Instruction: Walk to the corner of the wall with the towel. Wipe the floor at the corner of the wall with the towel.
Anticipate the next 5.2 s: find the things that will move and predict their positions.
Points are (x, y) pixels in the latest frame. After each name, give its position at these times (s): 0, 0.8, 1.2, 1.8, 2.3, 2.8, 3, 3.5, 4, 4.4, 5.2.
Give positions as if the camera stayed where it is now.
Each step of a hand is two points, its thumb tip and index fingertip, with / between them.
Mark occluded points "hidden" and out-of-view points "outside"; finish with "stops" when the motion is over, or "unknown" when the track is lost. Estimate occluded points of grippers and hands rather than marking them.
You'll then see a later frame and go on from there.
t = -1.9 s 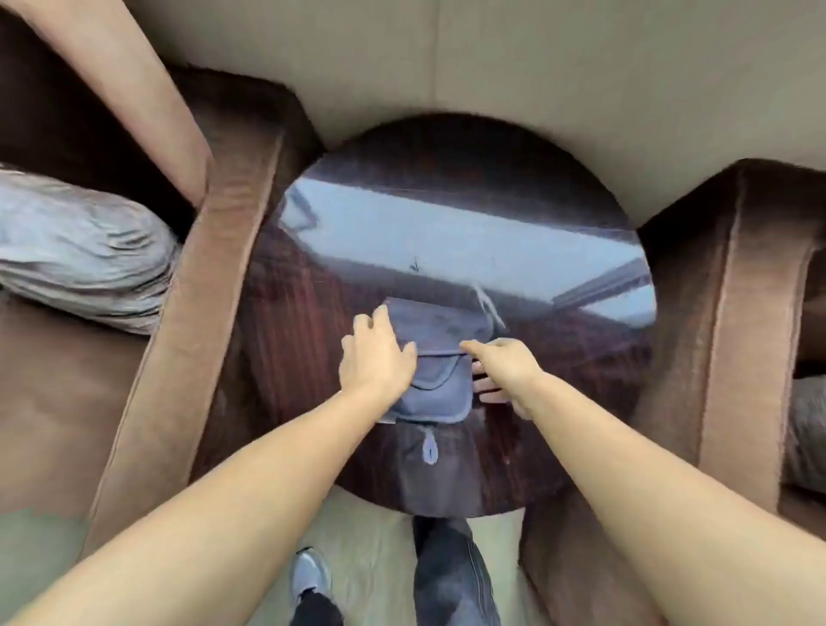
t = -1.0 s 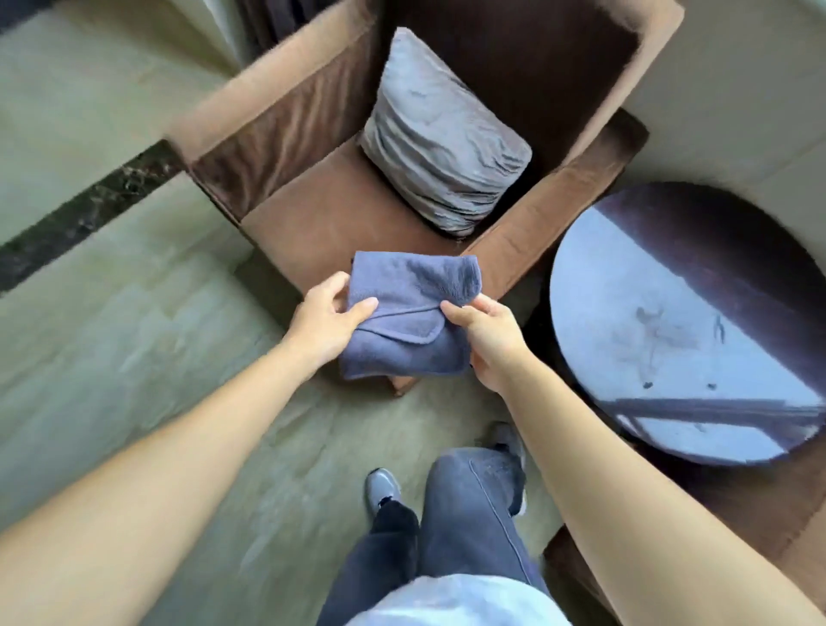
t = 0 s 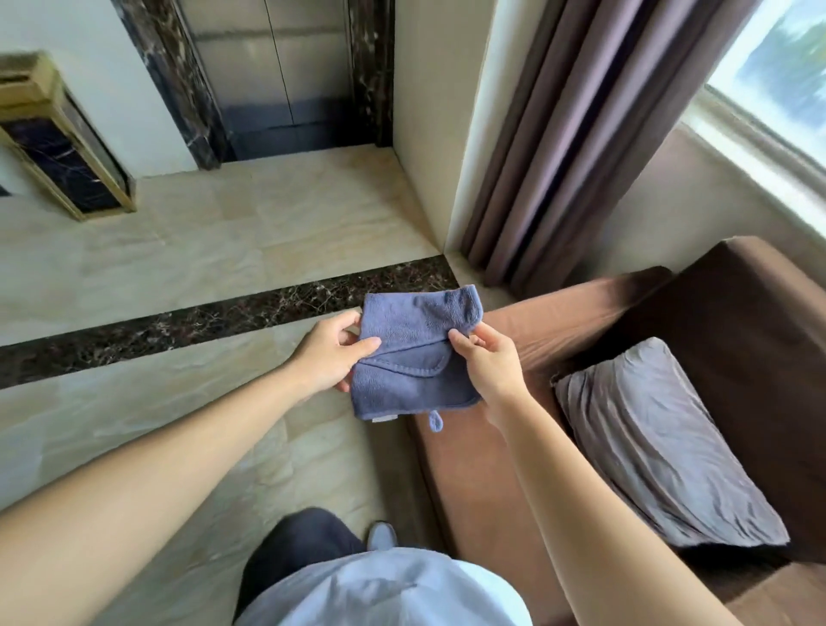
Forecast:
folded blue-gray towel: (417, 354) (386, 132) (406, 140) (418, 240) (410, 207) (409, 204) (412, 214) (407, 201) (414, 222) (408, 202) (401, 190)
left hand: (376, 339)/(377, 336) (366, 128)/(367, 128) (391, 137)/(389, 139) (411, 244)/(409, 243) (391, 213)/(383, 205) (391, 212)/(383, 205) (391, 212)/(383, 205) (390, 213)/(383, 206) (391, 213)/(384, 205) (391, 212)/(384, 206) (386, 183)/(387, 181)
right hand: (450, 334)/(438, 330) (405, 127)/(398, 121) (420, 135)/(418, 136) (424, 239)/(428, 236) (400, 207)/(402, 202) (399, 201)/(402, 195) (403, 214)/(405, 208) (399, 201)/(401, 196) (403, 225)/(406, 217) (398, 202)/(399, 197) (388, 188)/(391, 181)

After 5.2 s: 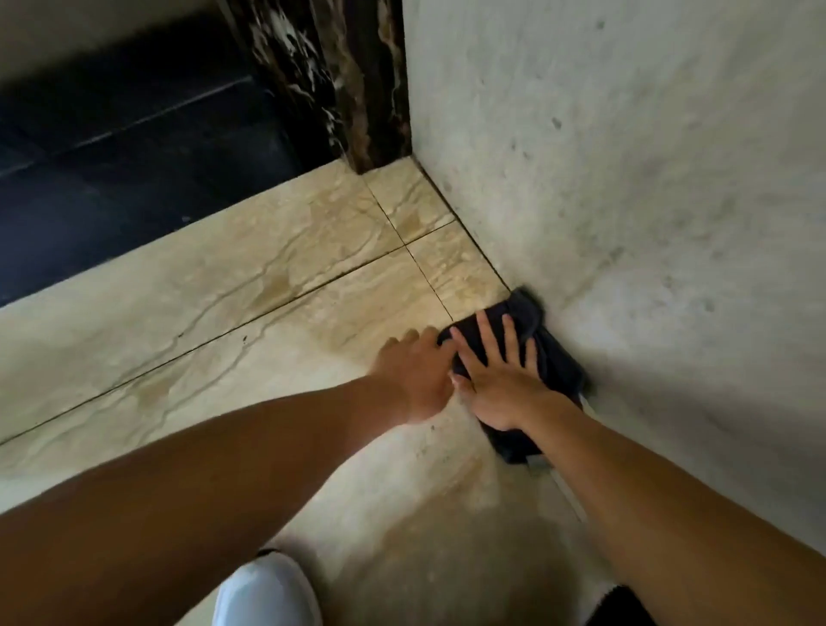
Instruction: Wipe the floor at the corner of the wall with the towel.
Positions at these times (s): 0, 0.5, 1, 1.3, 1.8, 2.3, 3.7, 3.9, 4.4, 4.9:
folded blue-gray towel: (512, 374) (432, 233) (420, 210) (473, 369) (436, 244) (432, 258) (313, 192) (268, 146) (299, 181) (292, 156)
left hand: (450, 375)/(446, 349) (406, 287)/(385, 259) (405, 284)/(383, 252) (378, 281)/(354, 233) (374, 272)/(352, 229) (374, 275)/(352, 230) (264, 230)/(245, 219) (266, 235)/(247, 222) (264, 234)/(248, 222) (260, 225)/(241, 210)
right hand: (453, 371)/(454, 327) (390, 239)/(388, 203) (388, 217)/(382, 196) (418, 368)/(432, 333) (399, 238)/(403, 211) (386, 246)/(399, 220) (277, 204)/(278, 178) (226, 157)/(227, 134) (270, 209)/(260, 178) (262, 173)/(255, 151)

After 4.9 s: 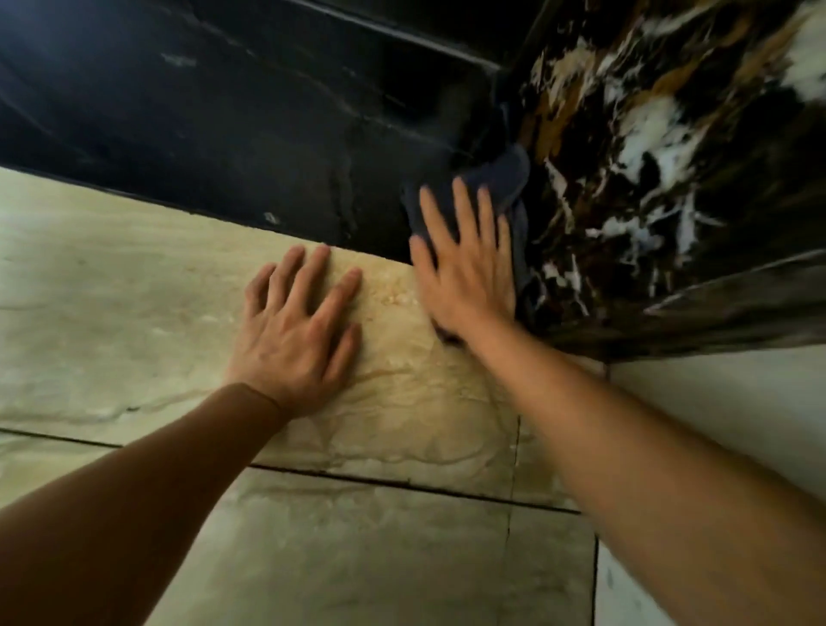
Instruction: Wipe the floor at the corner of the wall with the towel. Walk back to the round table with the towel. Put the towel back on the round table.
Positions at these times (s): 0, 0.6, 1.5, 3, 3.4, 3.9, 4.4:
folded blue-gray towel: (471, 243) (452, 500) hidden hidden hidden hidden hidden
left hand: (359, 324)/(352, 267) (422, 482)/(409, 413) unknown
right hand: (416, 238)/(431, 191) (487, 472)/(525, 433) unknown

